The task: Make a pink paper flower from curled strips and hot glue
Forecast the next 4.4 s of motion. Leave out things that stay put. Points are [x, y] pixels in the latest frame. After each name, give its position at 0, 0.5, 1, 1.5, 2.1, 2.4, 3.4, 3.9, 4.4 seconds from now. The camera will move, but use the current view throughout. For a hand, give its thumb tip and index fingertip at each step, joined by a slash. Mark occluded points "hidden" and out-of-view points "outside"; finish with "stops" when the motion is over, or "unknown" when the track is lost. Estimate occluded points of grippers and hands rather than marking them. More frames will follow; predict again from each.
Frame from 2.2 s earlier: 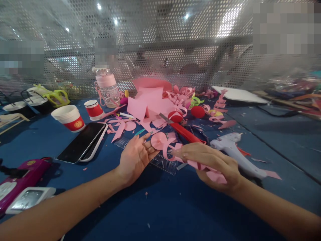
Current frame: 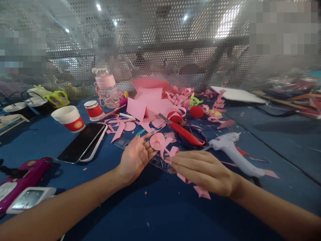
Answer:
pink curled paper flower with round base: [181, 171] [182, 170] [184, 136] [186, 135] [183, 136] [181, 137] [179, 148] stops
left hand: [140, 132]/[156, 131] [138, 131]/[153, 130] [140, 133]/[150, 128] [152, 148]/[146, 120] [165, 168]/[152, 128] [167, 172]/[154, 130] [165, 158]/[148, 121] [164, 155]/[142, 119] [163, 156]/[143, 120]
right hand: [181, 175]/[176, 176] [192, 176]/[178, 170] [191, 131]/[191, 130] [186, 132]/[191, 126] [189, 127]/[194, 126] [188, 129]/[192, 128] [176, 137]/[181, 135] stops

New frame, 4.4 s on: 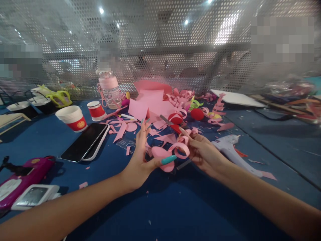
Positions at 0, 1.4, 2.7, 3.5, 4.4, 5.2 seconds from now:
pink curled paper flower with round base: [181, 146] [183, 158] [185, 151] stops
left hand: [165, 156]/[146, 121] [143, 132]/[156, 132] [157, 143]/[155, 132] [161, 145]/[155, 134] [161, 143]/[155, 133] [156, 148]/[154, 134]
right hand: [179, 137]/[184, 135] [188, 162]/[178, 154] [191, 154]/[186, 148] stops

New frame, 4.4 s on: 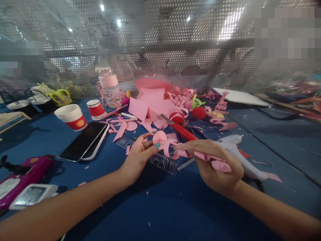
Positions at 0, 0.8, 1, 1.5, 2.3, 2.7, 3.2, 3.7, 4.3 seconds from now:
pink curled paper flower with round base: [185, 152] [185, 152] [185, 153] [184, 156] [184, 156] [184, 155] [185, 154] [184, 161] [183, 170]
left hand: [161, 143]/[156, 132] [157, 148]/[154, 133] [148, 142]/[151, 131] [145, 136]/[154, 130] [144, 135]/[156, 132] [143, 134]/[154, 131] [144, 135]/[157, 132] [149, 136]/[152, 131] [156, 139]/[157, 137]
right hand: [191, 153]/[188, 149] [192, 153]/[188, 149] [191, 154]/[187, 149] [193, 158]/[183, 151] [192, 156]/[184, 151] [192, 156]/[185, 152] [190, 153]/[187, 150] [194, 163]/[185, 159] [190, 177]/[180, 169]

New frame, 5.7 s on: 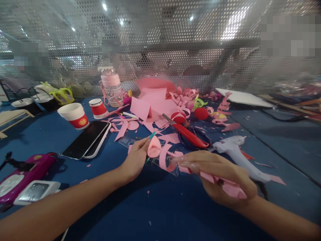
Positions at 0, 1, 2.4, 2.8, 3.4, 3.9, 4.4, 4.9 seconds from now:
pink curled paper flower with round base: [187, 169] [186, 165] [186, 160] [187, 162] [187, 166] [183, 169] [184, 170] [184, 165]
left hand: [156, 139]/[154, 149] [143, 131]/[156, 136] [146, 131]/[161, 132] [142, 131]/[157, 132] [146, 132]/[164, 134] [148, 134]/[160, 135] [149, 131]/[165, 139] [148, 131]/[164, 136]
right hand: [196, 168]/[187, 167] [195, 168]/[188, 161] [194, 164]/[182, 155] [196, 168]/[184, 158] [194, 167]/[180, 161] [194, 178]/[174, 165] [191, 175]/[176, 166] [195, 173]/[180, 162]

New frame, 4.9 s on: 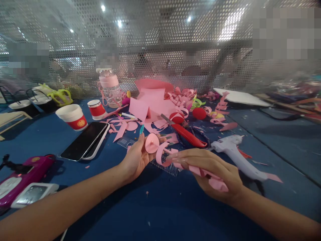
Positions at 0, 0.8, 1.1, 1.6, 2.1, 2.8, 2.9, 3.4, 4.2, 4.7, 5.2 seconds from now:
pink curled paper flower with round base: [182, 165] [182, 156] [182, 157] [183, 155] [184, 154] [183, 153] [183, 153] [183, 152] [180, 150] [195, 129] [211, 56]
left hand: [146, 132]/[162, 136] [142, 130]/[156, 133] [146, 132]/[159, 133] [146, 131]/[161, 136] [145, 132]/[161, 132] [142, 131]/[157, 128] [142, 131]/[158, 129] [144, 132]/[160, 130] [142, 131]/[155, 128] [143, 132]/[151, 129] [145, 134]/[154, 131]
right hand: [193, 172]/[178, 162] [191, 159]/[180, 155] [191, 163]/[179, 157] [191, 154]/[181, 153] [192, 155]/[182, 152] [189, 155]/[181, 151] [189, 154]/[182, 150] [190, 152]/[182, 150] [185, 150]/[177, 148] [197, 124]/[197, 126] [201, 43]/[202, 52]

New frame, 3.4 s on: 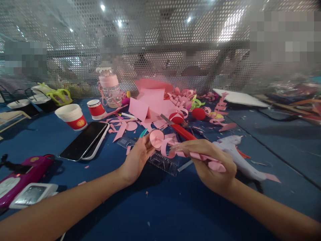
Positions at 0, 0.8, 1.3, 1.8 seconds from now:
pink curled paper flower with round base: [183, 152] [180, 150] [195, 130] [211, 57]
left hand: [144, 132]/[160, 130] [142, 131]/[155, 128] [143, 132]/[151, 129] [145, 134]/[154, 131]
right hand: [190, 152]/[182, 150] [184, 150]/[177, 148] [197, 125]/[197, 126] [201, 43]/[202, 53]

